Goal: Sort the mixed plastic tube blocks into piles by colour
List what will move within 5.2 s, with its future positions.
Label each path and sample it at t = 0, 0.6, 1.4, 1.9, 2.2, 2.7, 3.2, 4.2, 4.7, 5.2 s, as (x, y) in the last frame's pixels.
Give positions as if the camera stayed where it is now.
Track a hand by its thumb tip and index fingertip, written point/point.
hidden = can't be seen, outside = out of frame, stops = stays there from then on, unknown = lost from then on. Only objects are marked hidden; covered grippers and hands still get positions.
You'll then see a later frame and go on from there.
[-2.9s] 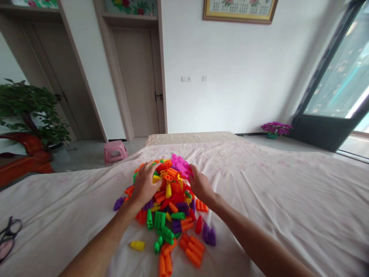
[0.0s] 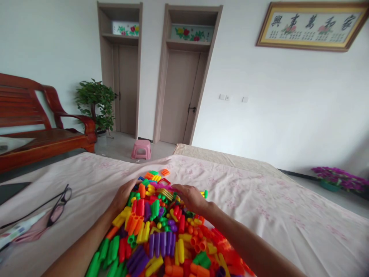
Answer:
pink paw-shaped plastic dish: (165, 185) (161, 174) (209, 184) (190, 197) (177, 199) (174, 184) (269, 247) (199, 219) (197, 186) (213, 211)
pile of multicoloured tube blocks: (160, 229) (156, 230) (164, 245) (169, 250) (163, 259) (166, 271) (161, 263) (155, 239) (153, 236) (153, 236)
right hand: (178, 191)/(172, 186) (170, 177)/(165, 173) (217, 191)/(214, 186) (199, 210)/(198, 208) (183, 214)/(181, 213) (190, 194)/(186, 185) (283, 261)/(278, 252) (202, 230)/(197, 222) (207, 196)/(205, 188) (221, 220)/(220, 217)

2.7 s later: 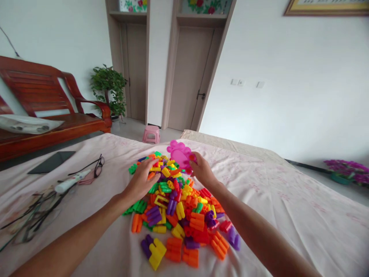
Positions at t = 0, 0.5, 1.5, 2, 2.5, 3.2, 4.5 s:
pink paw-shaped plastic dish: (180, 156) (251, 205) (197, 180) (198, 160) (210, 180) hidden (220, 210)
pile of multicoloured tube blocks: (173, 205) (170, 201) (166, 189) (164, 188) (164, 188) (168, 185) (162, 190)
left hand: (158, 175)/(158, 162) (169, 260)/(187, 230) (173, 184)/(181, 175) (150, 162)/(152, 154) (145, 214)/(142, 180) (166, 197)/(173, 181) (218, 266)/(227, 249)
right hand: (192, 164)/(189, 158) (258, 213)/(257, 209) (199, 186)/(196, 182) (206, 167)/(205, 162) (216, 186)/(215, 185) (190, 187)/(188, 184) (232, 217)/(226, 215)

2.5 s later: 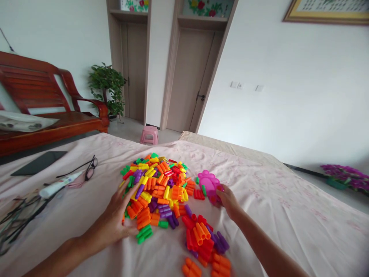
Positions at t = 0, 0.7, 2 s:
pink paw-shaped plastic dish: (209, 185) hidden (220, 219)
left hand: (138, 222)/(136, 185) (162, 204)/(170, 187) outside/(227, 266)
right hand: (215, 192)/(214, 190) (188, 193)/(186, 189) (232, 228)/(226, 224)

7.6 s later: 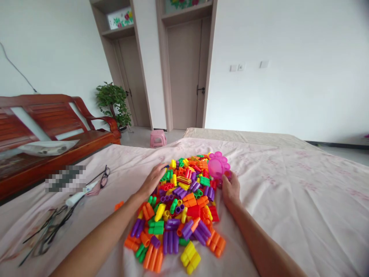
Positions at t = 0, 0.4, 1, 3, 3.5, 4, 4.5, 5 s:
pink paw-shaped plastic dish: (218, 167) (216, 167) (216, 167) (220, 165) (221, 166) (220, 165) (219, 165) (224, 163)
pile of multicoloured tube blocks: (179, 203) (180, 204) (185, 199) (184, 178) (186, 182) (186, 182) (189, 181) (189, 180)
left hand: (163, 170)/(167, 164) (135, 273)/(140, 209) (164, 242)/(164, 203) (202, 196)/(208, 195) (153, 185)/(154, 173) (140, 213)/(134, 197) (183, 194)/(175, 171) (230, 253)/(233, 234)
right hand: (223, 175)/(223, 173) (221, 174)/(221, 172) (221, 175)/(221, 173) (225, 175)/(224, 173) (226, 175)/(225, 173) (225, 175)/(224, 172) (225, 174)/(224, 172) (230, 173)/(229, 170)

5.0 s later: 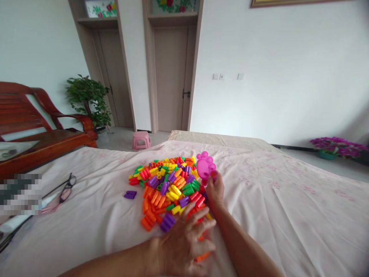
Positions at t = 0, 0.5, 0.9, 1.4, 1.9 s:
pink paw-shaped plastic dish: (205, 166) (208, 167) (211, 168) (218, 167) (203, 167)
left hand: (207, 264)/(211, 241) (198, 203)/(197, 197) (187, 171)/(185, 166) (136, 168)/(136, 164) (138, 169)/(142, 167)
right hand: (210, 176)/(210, 173) (212, 176)/(211, 175) (215, 178)/(214, 177) (221, 178)/(223, 172) (209, 178)/(209, 171)

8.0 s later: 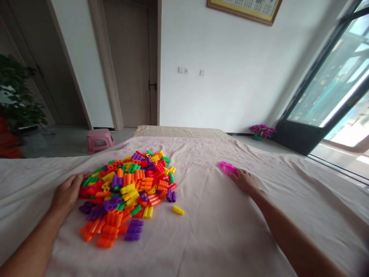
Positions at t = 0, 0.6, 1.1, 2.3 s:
pink paw-shaped plastic dish: (228, 168) (153, 167) (102, 201) (79, 190)
right hand: (230, 175)/(234, 169) (166, 160)/(166, 155) (157, 171)/(155, 168) (178, 159)/(178, 157)

